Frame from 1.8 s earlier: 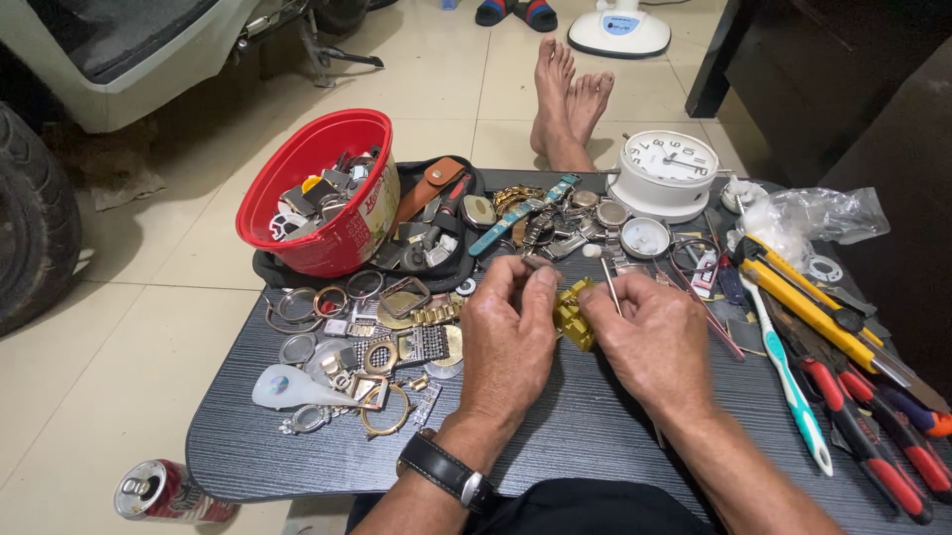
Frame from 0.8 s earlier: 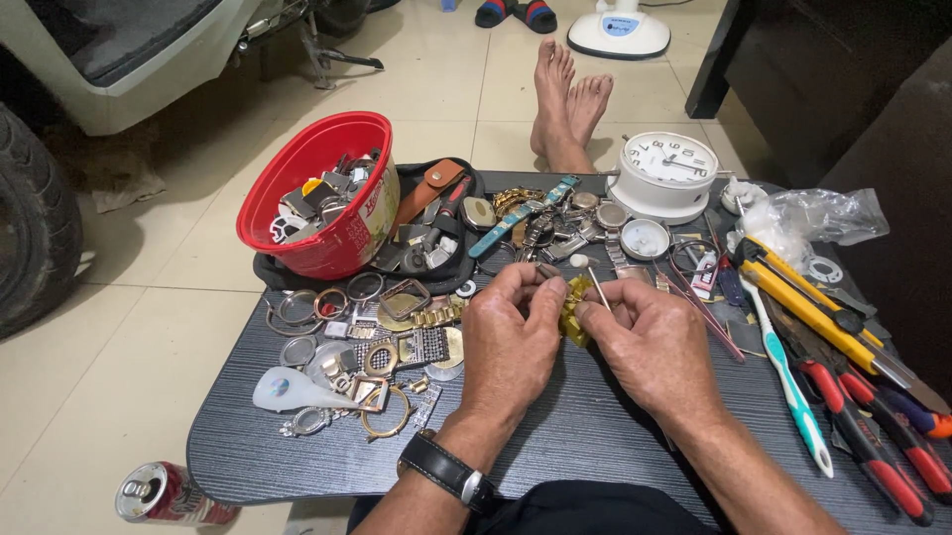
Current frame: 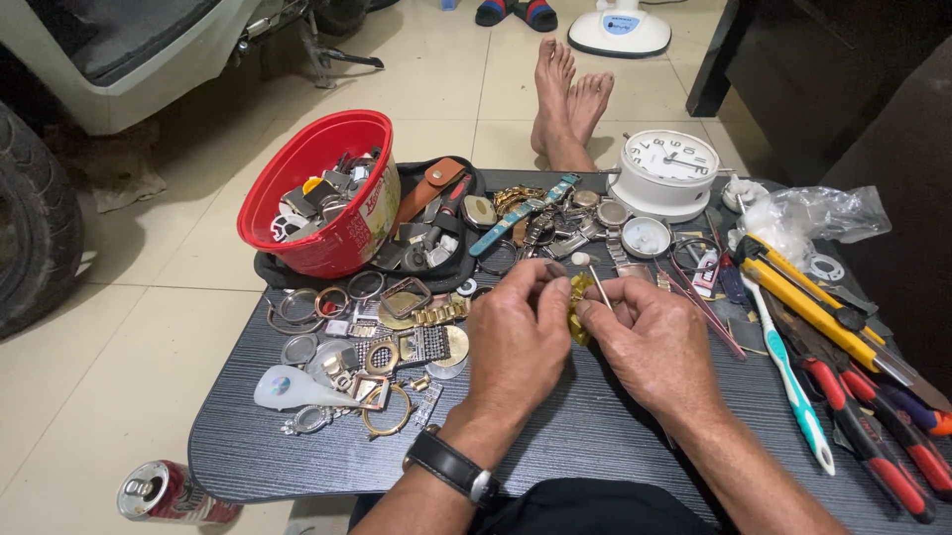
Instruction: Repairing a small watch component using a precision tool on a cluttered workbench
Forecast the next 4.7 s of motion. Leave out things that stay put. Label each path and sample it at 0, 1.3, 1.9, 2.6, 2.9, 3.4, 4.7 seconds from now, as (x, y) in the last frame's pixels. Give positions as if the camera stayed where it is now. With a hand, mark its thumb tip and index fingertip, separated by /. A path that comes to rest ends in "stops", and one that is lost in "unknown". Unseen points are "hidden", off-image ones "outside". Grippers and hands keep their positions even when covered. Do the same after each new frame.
small watchmaker's hammer: (598, 287) (613, 269) (625, 288) (632, 285) (633, 291) (635, 289) (630, 296)
yellow watch band holder block: (579, 308) (596, 310) (592, 304) (589, 303) (599, 297) (609, 295) (599, 298)
small metal pin punch: (555, 269) (575, 283) (565, 271) (527, 261) (508, 264) hidden hidden
short gold watch band piece: hidden (591, 302) (583, 299) (547, 285) stops
left hand: (560, 283)/(567, 280) (572, 294)/(578, 289) (567, 288)/(569, 287) (533, 273)/(535, 272) (515, 282)/(523, 266) (538, 305)/(543, 304) (512, 305)/(502, 301)
right hand: (587, 315)/(585, 300) (637, 293)/(631, 277) (601, 307)/(615, 301) (616, 310)/(625, 301) (592, 313)/(629, 290) (595, 317)/(640, 286) (578, 327)/(628, 283)

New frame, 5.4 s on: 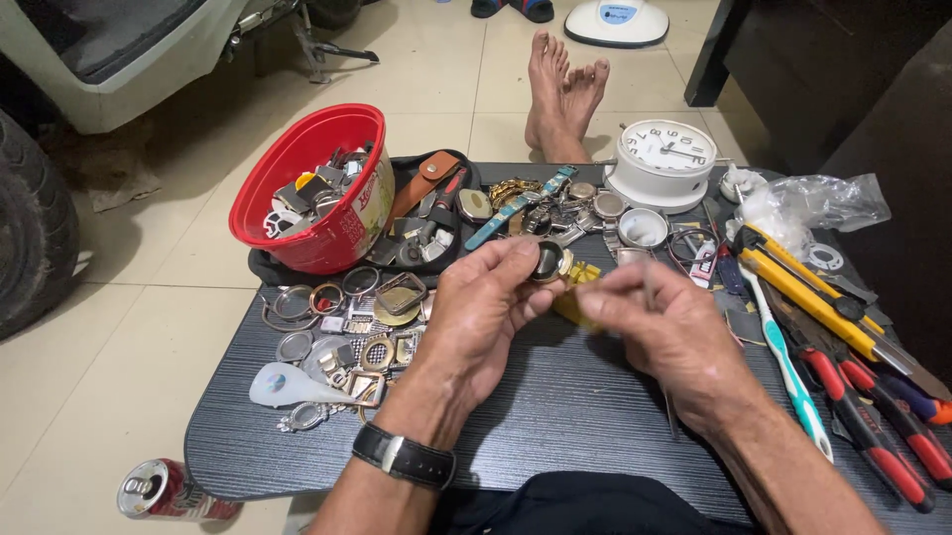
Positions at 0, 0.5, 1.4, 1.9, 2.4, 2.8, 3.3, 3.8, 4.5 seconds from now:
small watchmaker's hammer: (650, 294) (663, 271) (631, 265) (632, 266) (648, 266) (653, 261) stops
gold watch with link band: (559, 265) (582, 275) (555, 287) (561, 287) stops
left hand: (532, 250)/(545, 247) (556, 280)/(565, 251) (544, 304)/(544, 281) (540, 299)/(556, 276) (548, 302)/(563, 279) (551, 299)/(558, 271) (518, 262)/(507, 203) (539, 246)/(537, 240) (542, 253)/(539, 250)
right hand: (596, 306)/(594, 288) (618, 296)/(606, 276) (603, 295)/(608, 274) (616, 298)/(616, 273) (622, 294)/(621, 278) (621, 295)/(617, 284) (617, 291)/(626, 279) stops

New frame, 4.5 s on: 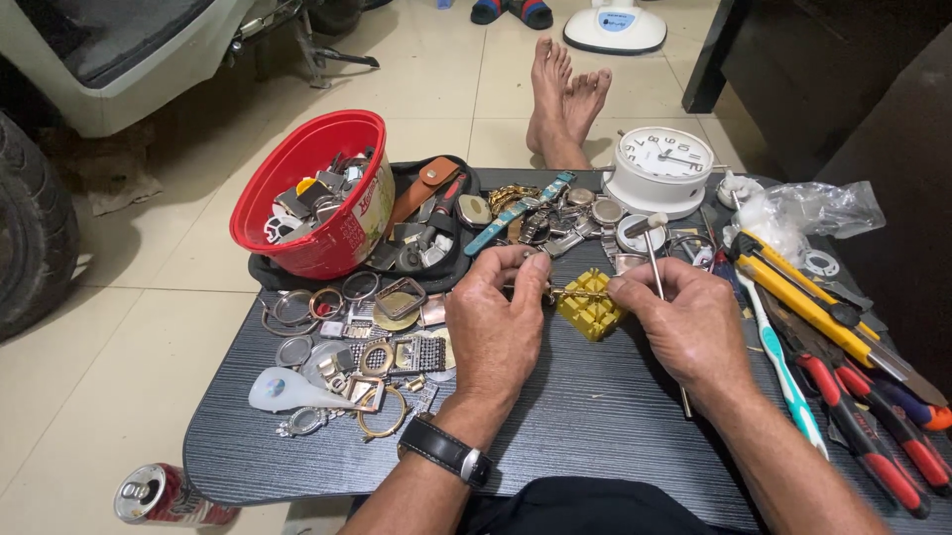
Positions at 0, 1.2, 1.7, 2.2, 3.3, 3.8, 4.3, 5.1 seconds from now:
small watchmaker's hammer: (653, 265) (651, 263) (614, 246) (616, 239) (628, 268) (630, 233) (640, 239) (632, 271)
gold watch with link band: (564, 293) (580, 296) (588, 295) (591, 293) (591, 295) (595, 291) (596, 291) (574, 296)
small metal pin punch: (530, 254) (557, 257) (564, 265) (567, 263) (568, 263) (574, 265) (572, 266) (549, 257)
left hand: (541, 258)/(538, 255) (561, 271)/(558, 259) (567, 280)/(565, 273) (569, 279)/(566, 272) (574, 277)/(574, 267) (578, 281)/(575, 272) (576, 278)/(576, 269) (557, 274)/(562, 269)
right hand: (610, 292)/(621, 290) (607, 293)/(616, 291) (628, 278)/(622, 264) (634, 265)/(623, 252) (633, 296)/(625, 284) (647, 265)/(642, 244) (643, 266)/(643, 261) (607, 295)/(625, 283)

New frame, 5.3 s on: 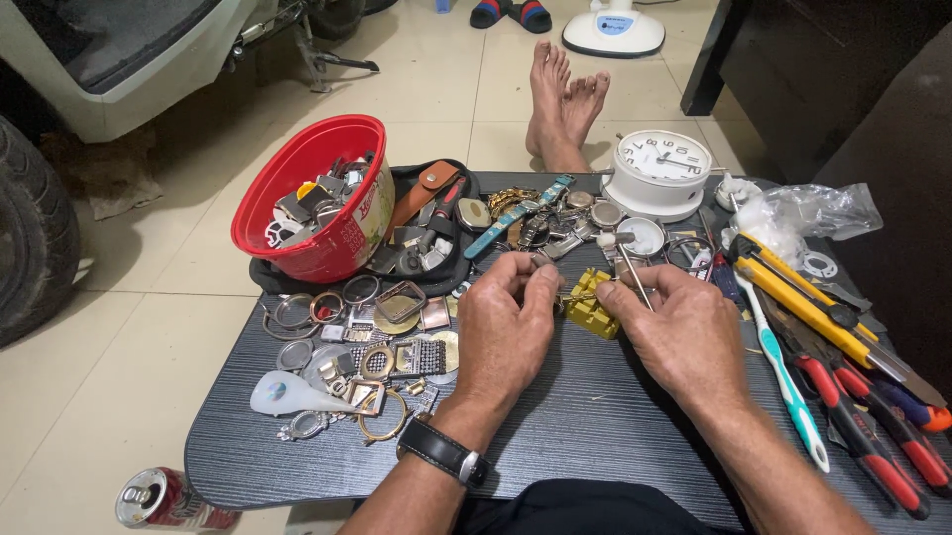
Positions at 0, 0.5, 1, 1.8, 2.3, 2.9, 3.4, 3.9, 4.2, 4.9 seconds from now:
small watchmaker's hammer: (632, 273) (633, 274) (628, 282) (621, 283) (618, 280) (615, 279) (616, 278) (615, 276) (614, 278) (607, 233)
small metal pin punch: (541, 262) hidden hidden (547, 280) (546, 268) (545, 251) (535, 263) (539, 263) (546, 263) (562, 268)
left hand: (547, 275)/(556, 276) (521, 277)/(530, 246) (553, 310)/(563, 295) (546, 312)/(570, 289) (525, 287)/(537, 251) (544, 263)/(546, 255) (543, 273)/(550, 272) (546, 276)/(553, 273) (545, 275)/(554, 271) (561, 285)/(560, 272)
right hand: (607, 299)/(625, 289) (608, 299)/(626, 289) (605, 302)/(622, 293) (607, 305)/(620, 290) (599, 296)/(622, 295) (594, 297)/(619, 294) (594, 295)/(620, 292) (596, 297)/(621, 292) (596, 297)/(619, 292) (628, 268)/(618, 244)

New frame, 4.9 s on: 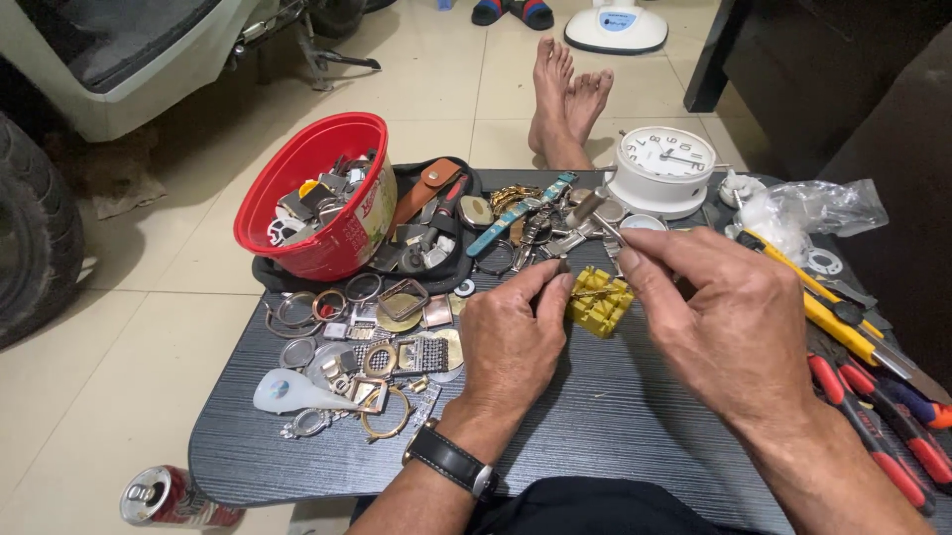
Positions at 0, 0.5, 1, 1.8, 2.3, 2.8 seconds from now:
small watchmaker's hammer: (610, 230) (608, 234) (597, 262) (628, 273) stops
small metal pin punch: (564, 266) (561, 267) (568, 273) (536, 259) hidden hidden
left hand: (562, 283)/(561, 270) (562, 282)/(564, 268) (565, 291)/(563, 278) (540, 275)/(536, 234) (557, 299)/(562, 284) (556, 302)/(561, 289)
right hand: (630, 266)/(621, 241) (632, 272)/(625, 253) (634, 283)/(624, 266) (593, 293)/(618, 290) (600, 294)/(623, 294) (602, 295)/(621, 295)

